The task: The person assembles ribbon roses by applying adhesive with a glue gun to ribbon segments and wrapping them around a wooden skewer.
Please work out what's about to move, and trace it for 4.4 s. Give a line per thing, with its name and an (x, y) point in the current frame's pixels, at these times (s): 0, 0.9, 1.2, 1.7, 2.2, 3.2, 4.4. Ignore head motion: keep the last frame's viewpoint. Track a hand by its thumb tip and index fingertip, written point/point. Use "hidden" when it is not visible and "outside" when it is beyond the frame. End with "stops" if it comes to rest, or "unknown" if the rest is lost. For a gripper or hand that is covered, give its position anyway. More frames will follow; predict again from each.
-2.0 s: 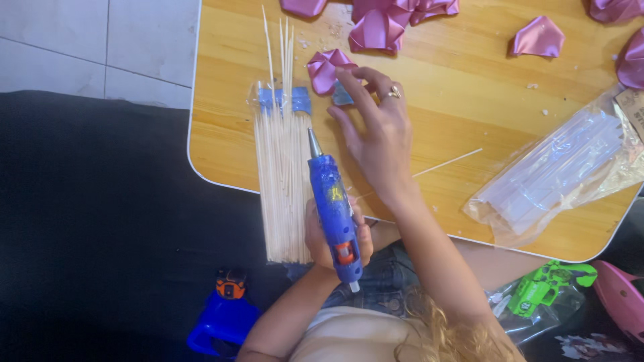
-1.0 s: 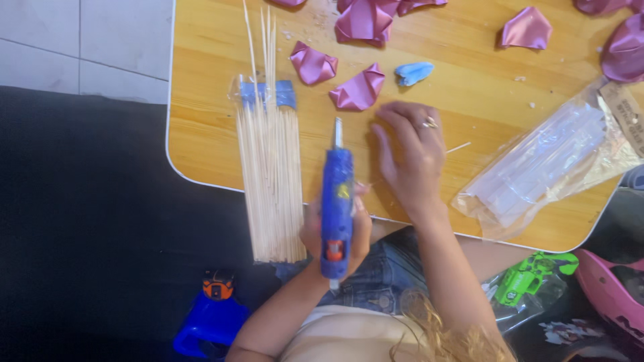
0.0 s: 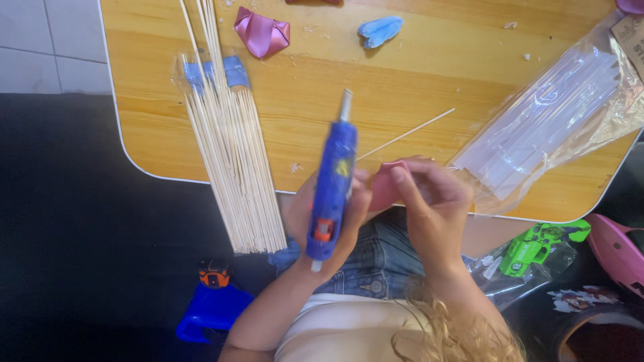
blue hot glue gun: (332, 187) (354, 241) (358, 246) (361, 256) (352, 242) (354, 135) (354, 135)
pink satin ribbon petal: (385, 185) (407, 189) (412, 184) (422, 178) (428, 172) (397, 168) (368, 161)
single wooden skewer: (382, 147) (382, 147) (382, 147) (382, 147) (382, 147) (382, 147) (421, 157)
left hand: (371, 190)/(353, 190) (371, 266)/(341, 237) (376, 267)/(341, 248) (376, 274)/(341, 257) (368, 252)/(331, 249) (392, 189)/(382, 158) (355, 162)/(365, 145)
right hand: (392, 168)/(390, 165) (415, 169)/(403, 180) (426, 166)/(420, 169) (443, 157)/(436, 161) (455, 153)/(447, 155) (400, 190)/(395, 188) (493, 148)/(479, 134)

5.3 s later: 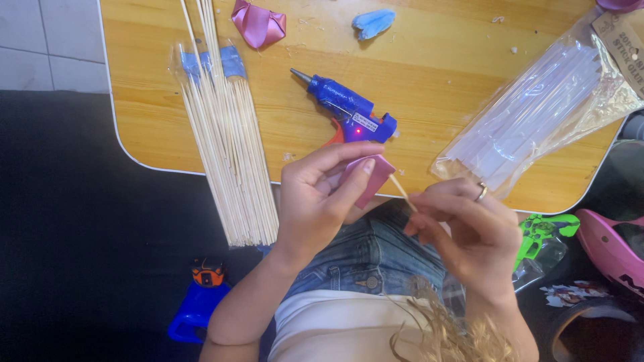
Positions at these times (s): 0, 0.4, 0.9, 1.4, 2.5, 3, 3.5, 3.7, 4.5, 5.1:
pink satin ribbon petal: (370, 176) (370, 181) (369, 188) (373, 193) (367, 196) stops
left hand: (371, 164)/(380, 151) (380, 169)/(390, 159) (385, 182)/(396, 171) (389, 190)/(400, 176) (394, 188)/(399, 189) (393, 191)/(391, 192) (393, 183)/(390, 185) (386, 184)/(387, 181) (389, 186)/(396, 187) (390, 184)/(395, 188)
right hand: (412, 215)/(414, 201) (412, 210)/(412, 202) (416, 211)/(416, 197) (416, 210)/(415, 194) (408, 206)/(407, 193) (402, 200)/(400, 198) (399, 197)/(398, 190) (394, 197)/(395, 185) stops

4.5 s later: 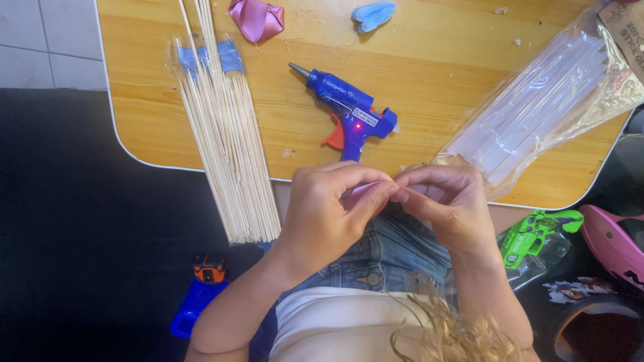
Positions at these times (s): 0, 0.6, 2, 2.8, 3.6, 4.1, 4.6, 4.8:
left hand: (389, 182)/(396, 183) (390, 179)/(395, 183) (379, 175)/(385, 175) stops
right hand: (392, 197)/(396, 187) (391, 195)/(396, 184) (383, 192)/(390, 182) (385, 190)/(391, 180) (385, 188)/(392, 180) (389, 192)/(388, 175) stops

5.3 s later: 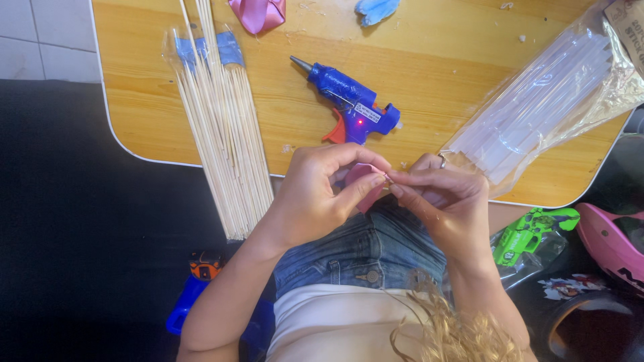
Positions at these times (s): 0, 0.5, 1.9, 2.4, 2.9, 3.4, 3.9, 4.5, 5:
left hand: (382, 177)/(390, 169) (383, 180)/(391, 159) (373, 180)/(365, 132) (375, 184)/(365, 140) (373, 185)/(363, 146) (370, 182)/(361, 140) (363, 174)/(367, 166) (367, 180)/(376, 175) (372, 179)/(380, 176)
right hand: (389, 189)/(395, 172) (389, 185)/(395, 166) (389, 184)/(394, 171) (388, 185)/(390, 167) (383, 187)/(389, 173) (382, 183)/(391, 171) (376, 182)/(388, 160) (379, 182)/(390, 170) (375, 180)/(389, 172)

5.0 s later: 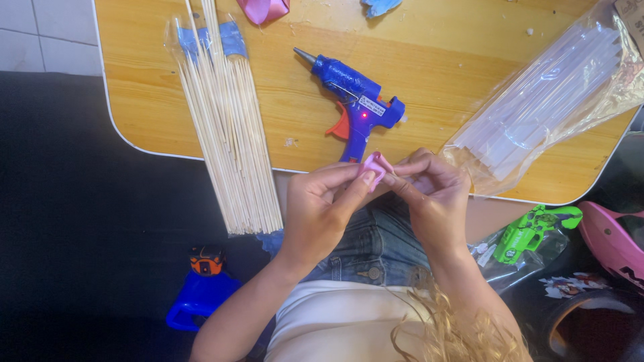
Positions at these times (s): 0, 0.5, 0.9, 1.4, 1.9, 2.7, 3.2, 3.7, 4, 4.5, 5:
pink satin ribbon petal: (375, 169) (380, 168) (379, 166) (376, 169) (374, 168) (371, 171) (371, 174) (383, 177) (383, 181) (381, 190) (381, 200)
left hand: (377, 173)/(385, 171) (374, 171)/(382, 161) (373, 172)/(378, 162) (379, 175)/(384, 169) (373, 171)/(380, 167) (367, 179)/(363, 151) (366, 181)/(359, 151) (370, 194)/(367, 155) (378, 196)/(365, 153) (383, 199)/(365, 164) (386, 208)/(360, 189)
right hand: (379, 175)/(393, 168) (380, 176)/(396, 170) (393, 176)/(390, 168) (382, 177)/(380, 155) (379, 172)/(381, 157) (376, 176)/(374, 172) (376, 181)/(380, 181) (378, 185)/(385, 187) (377, 190)/(384, 190) (378, 196)/(388, 193) (380, 203)/(390, 199)

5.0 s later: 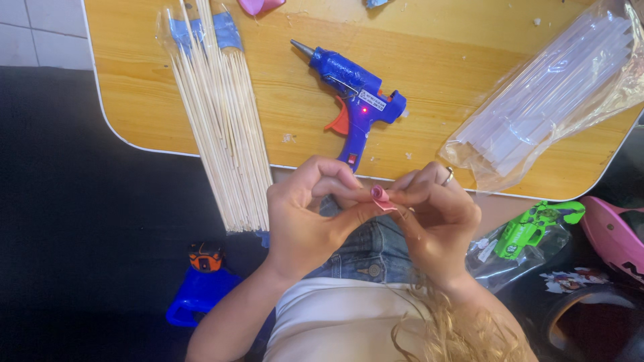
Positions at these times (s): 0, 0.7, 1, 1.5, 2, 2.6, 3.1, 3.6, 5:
blue hot glue gun: (355, 87) (355, 87) (355, 87) (355, 87) (355, 87) (355, 87) (357, 85) (334, 94) (347, 93)
pink satin ribbon petal: (381, 198) (380, 208) (380, 205) (374, 174) (381, 170) (437, 136) (439, 82) stops
single wooden skewer: hidden hidden hidden hidden hidden (410, 166) (416, 153) stops
pink satin ribbon petal: hidden hidden hidden hidden hidden hidden outside outside (404, 183)
left hand: (387, 207)/(360, 187) (391, 210)/(362, 187) (388, 205)/(367, 185) (384, 178)/(363, 165) (388, 173)/(368, 162) (408, 174)/(367, 151) (348, 145)/(333, 103) (347, 137)/(317, 108) (394, 177)/(392, 184)
right hand: (381, 201)/(390, 197) (387, 203)/(397, 212) (387, 200)/(404, 218) (377, 196)/(383, 192) (381, 189)/(384, 191) (417, 155)/(416, 164) (466, 71)/(484, 60) outside (403, 195)/(417, 186)

